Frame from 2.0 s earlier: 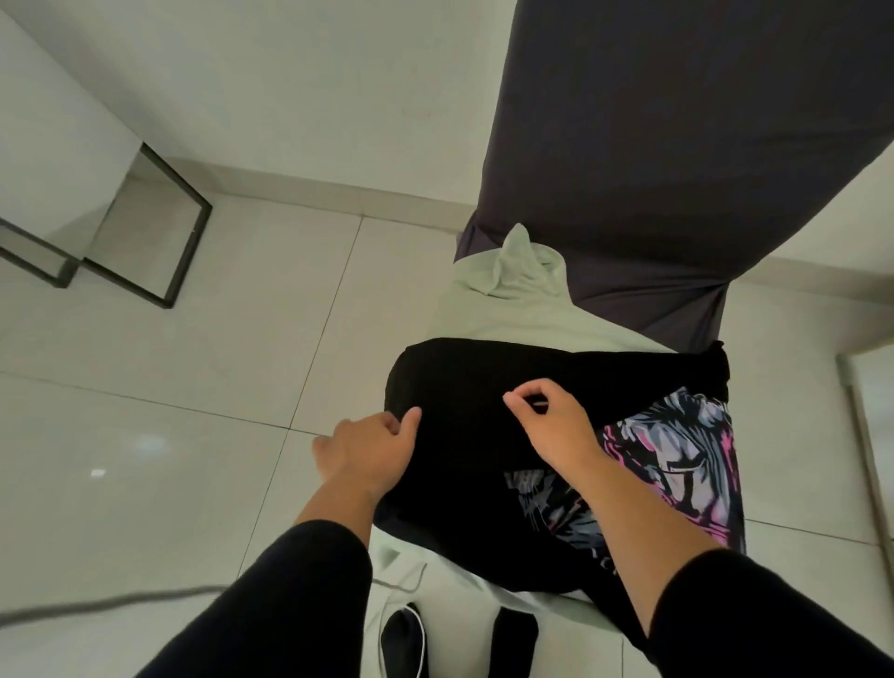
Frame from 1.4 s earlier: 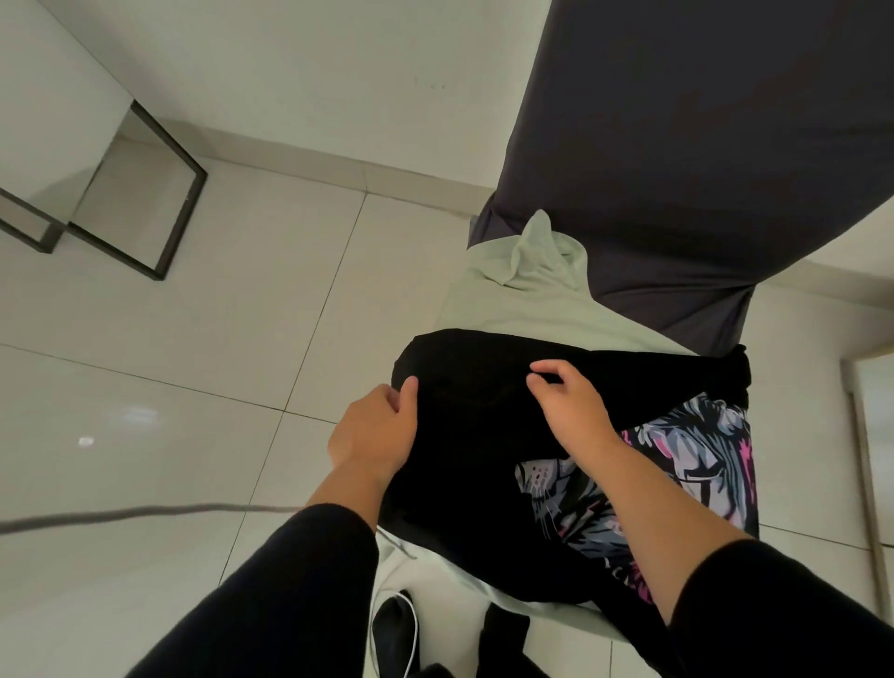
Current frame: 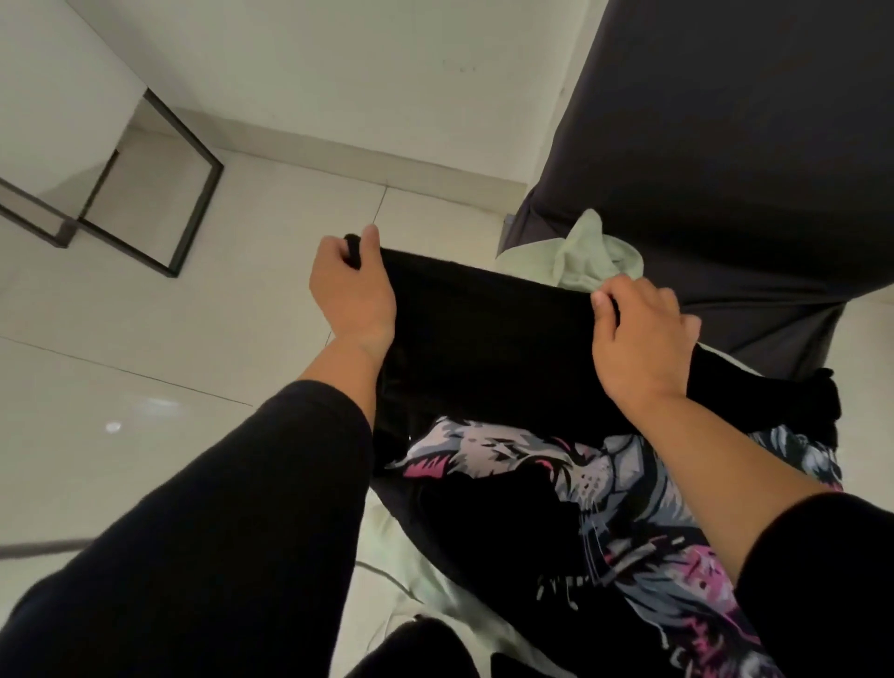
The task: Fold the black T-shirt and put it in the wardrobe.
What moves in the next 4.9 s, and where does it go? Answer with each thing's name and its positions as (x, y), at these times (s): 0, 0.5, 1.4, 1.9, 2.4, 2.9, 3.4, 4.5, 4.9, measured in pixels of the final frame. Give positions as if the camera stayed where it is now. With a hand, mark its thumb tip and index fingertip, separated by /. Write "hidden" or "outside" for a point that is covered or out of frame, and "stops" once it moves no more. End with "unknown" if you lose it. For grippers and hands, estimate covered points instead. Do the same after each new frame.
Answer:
black printed T-shirt: (580, 447) (616, 480) (657, 511) (632, 504) (624, 504) (612, 498) (631, 508) (621, 467) (620, 476)
left hand: (366, 230)/(361, 265) (430, 308)/(397, 274) (830, 408)/(816, 407) (756, 478)/(799, 472) (730, 531)/(788, 527) (697, 541)/(755, 531) (696, 407)/(699, 394) (582, 428)/(570, 380) (458, 418)/(499, 393)
right hand: (605, 291)/(602, 303) (652, 348)/(637, 322) (863, 457)/(842, 447) (827, 439)/(833, 452) outside outside (857, 463)/(835, 445) (675, 394)/(679, 363) (614, 407)/(604, 406)

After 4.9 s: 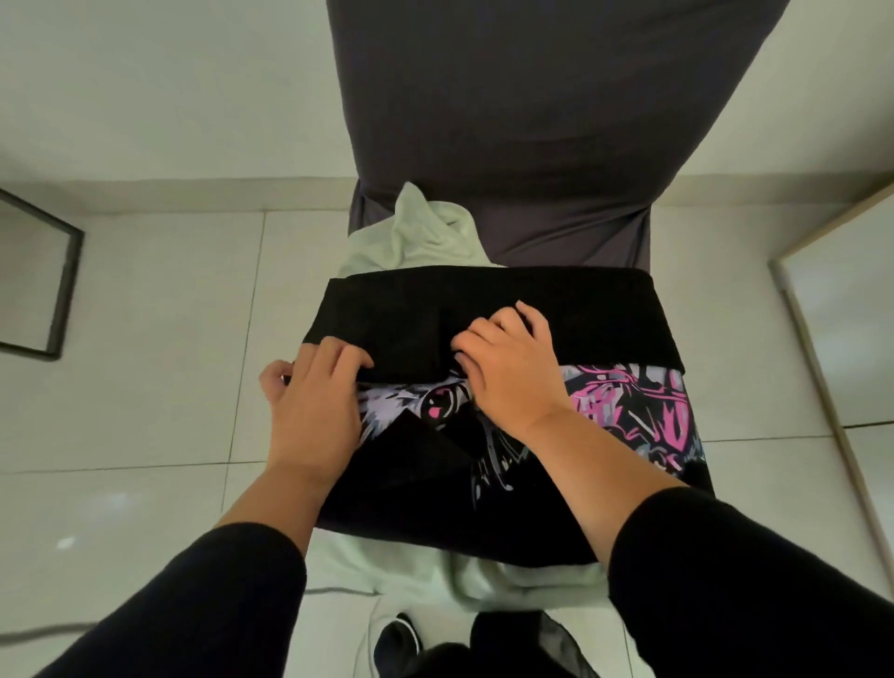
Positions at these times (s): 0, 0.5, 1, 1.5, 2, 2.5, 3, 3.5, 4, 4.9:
black printed T-shirt: (489, 412) (492, 414) (475, 408) (455, 390) (473, 396) (474, 406) (490, 427) (451, 400) (478, 374) (454, 387)
left hand: (332, 406)/(362, 372) (300, 356)/(303, 373) (330, 324)/(345, 348) (249, 271)/(270, 280) (278, 296)/(251, 280) (400, 448)/(382, 414) (279, 423)/(290, 406) (202, 295)/(210, 277) (322, 361)/(291, 327) (202, 430)/(230, 423)
right hand: (465, 353)/(463, 355) (426, 310)/(444, 355) (373, 278)/(377, 267) (371, 252)/(374, 252) (366, 282)/(370, 254) (451, 392)/(457, 370) (415, 469)/(427, 455) (416, 311)/(415, 325) (440, 330)/(445, 278) (369, 409)/(361, 371)

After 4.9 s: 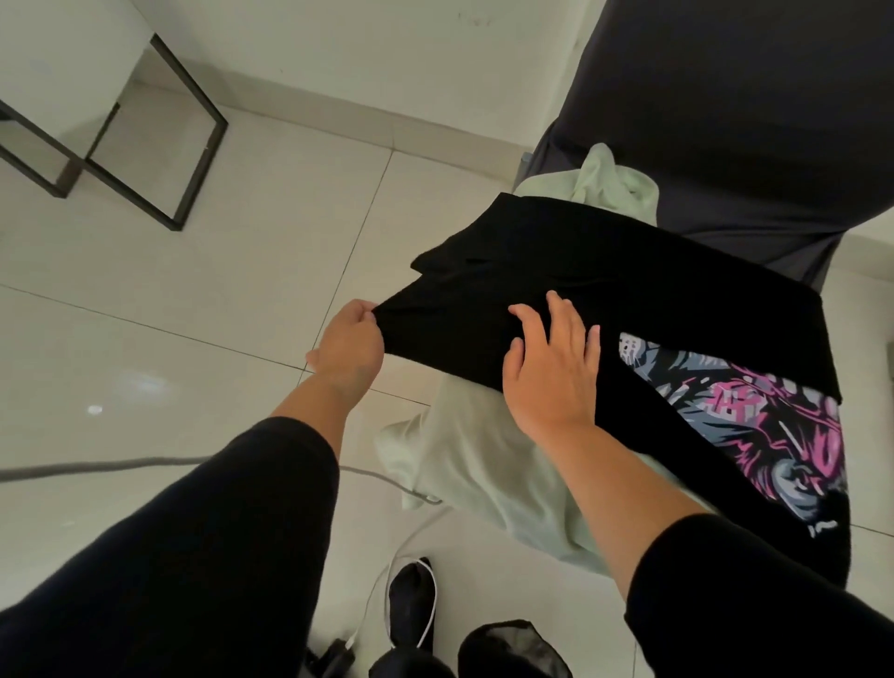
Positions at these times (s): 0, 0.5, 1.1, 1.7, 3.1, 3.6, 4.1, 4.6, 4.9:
black printed T-shirt: (615, 343) (641, 340) (642, 339) (669, 363) (718, 380) (677, 330) (668, 335) (664, 331) (651, 335)
left hand: (358, 313)/(382, 315) (438, 287)/(429, 271) (495, 183)/(483, 181) (488, 322)/(467, 286) (782, 426)/(758, 411) (745, 343)/(734, 331) (615, 306)/(642, 317) (579, 263)/(580, 244) (550, 287)/(540, 258)
right hand: (522, 340)/(519, 304) (593, 299)/(610, 267) (620, 237)/(609, 224) (625, 398)/(629, 362) outside/(885, 541) outside/(879, 377) (723, 336)/(694, 319) (673, 291)/(657, 286) (643, 314)/(631, 306)

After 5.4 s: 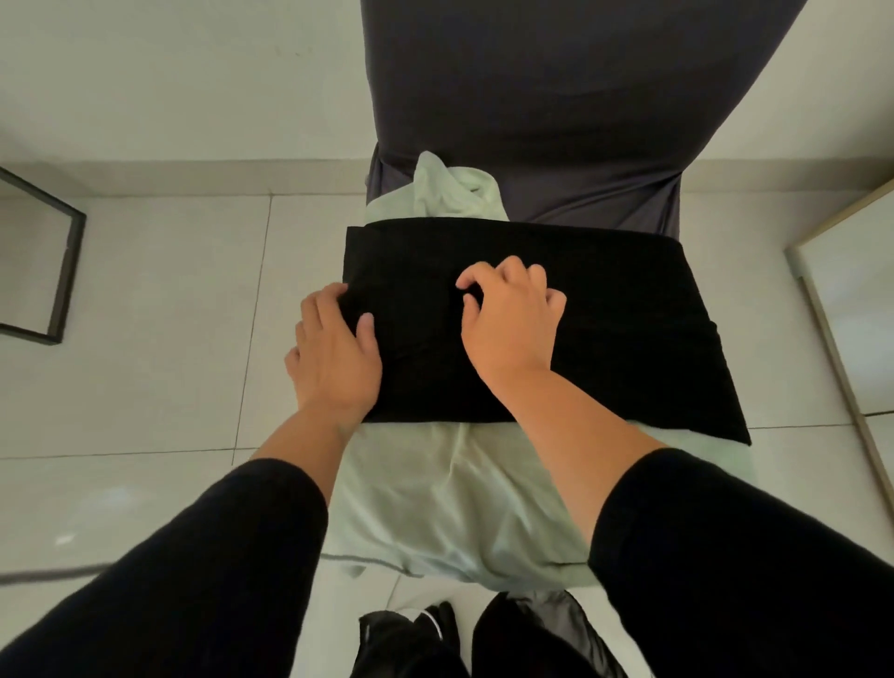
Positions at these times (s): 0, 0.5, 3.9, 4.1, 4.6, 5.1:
black printed T-shirt: (531, 328) (519, 337) (528, 337) (541, 353) (555, 354) (550, 353)
left hand: (364, 313)/(345, 288) (317, 344)/(331, 343) (678, 304)/(601, 247) (670, 362)/(649, 320) (670, 362)/(648, 302) (646, 403)/(622, 332)
right hand: (467, 290)/(460, 272) (424, 305)/(416, 298) (686, 317)/(623, 284) (696, 364)/(641, 338) (721, 342)/(662, 322) (706, 393)/(711, 372)

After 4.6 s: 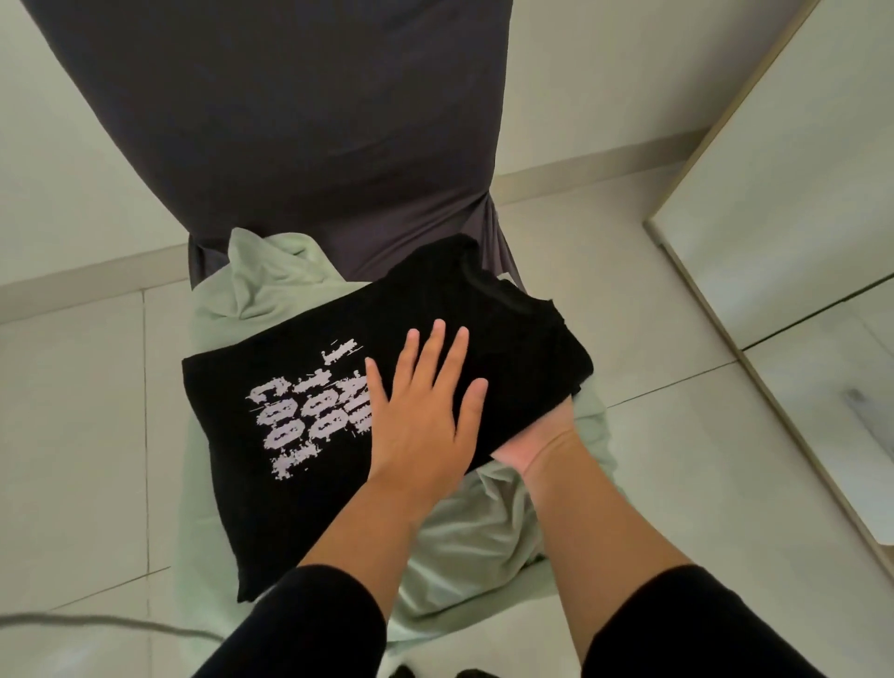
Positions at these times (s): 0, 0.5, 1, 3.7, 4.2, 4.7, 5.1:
black printed T-shirt: (384, 398) (382, 407) (367, 423) hidden hidden hidden hidden
left hand: (479, 379)/(461, 324) (477, 421)/(443, 359) (286, 512)/(243, 474) unknown
right hand: (535, 343)/(476, 340) (537, 393)/(540, 371) (521, 460)/(575, 398) unknown

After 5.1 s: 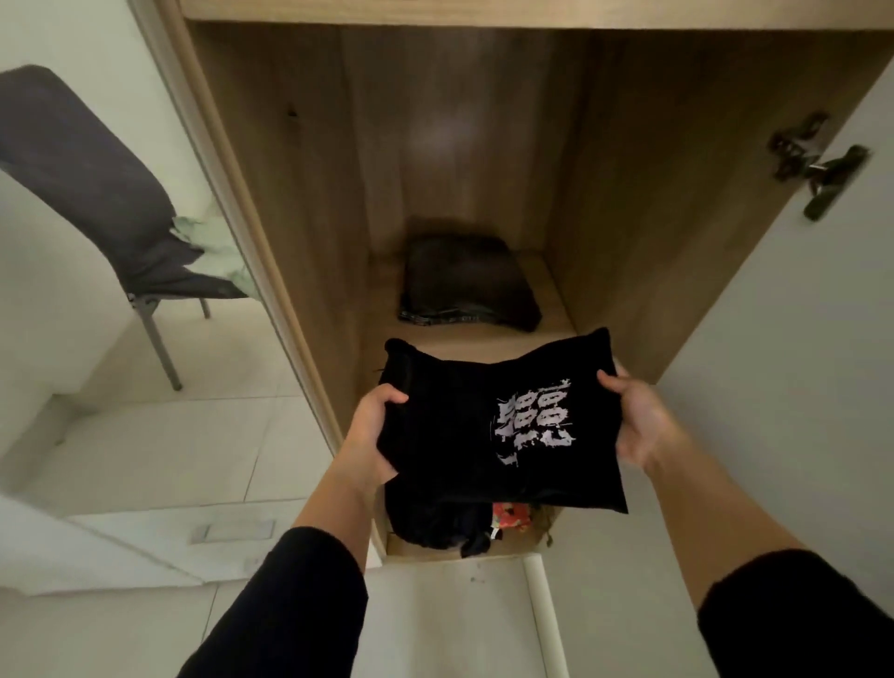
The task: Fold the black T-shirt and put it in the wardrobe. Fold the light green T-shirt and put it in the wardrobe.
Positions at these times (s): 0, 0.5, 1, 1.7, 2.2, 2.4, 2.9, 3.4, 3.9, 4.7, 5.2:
black printed T-shirt: (503, 424) (487, 379) (480, 384) (443, 464) (443, 464) hidden hidden hidden hidden hidden hidden
left hand: (414, 403)/(433, 407) (422, 393)/(401, 391) (398, 426)/(387, 398) (212, 568)/(227, 532) outside unknown
right hand: (595, 380)/(592, 356) (556, 392)/(577, 366) (567, 427)/(575, 395) (441, 531)/(427, 474) outside outside unknown

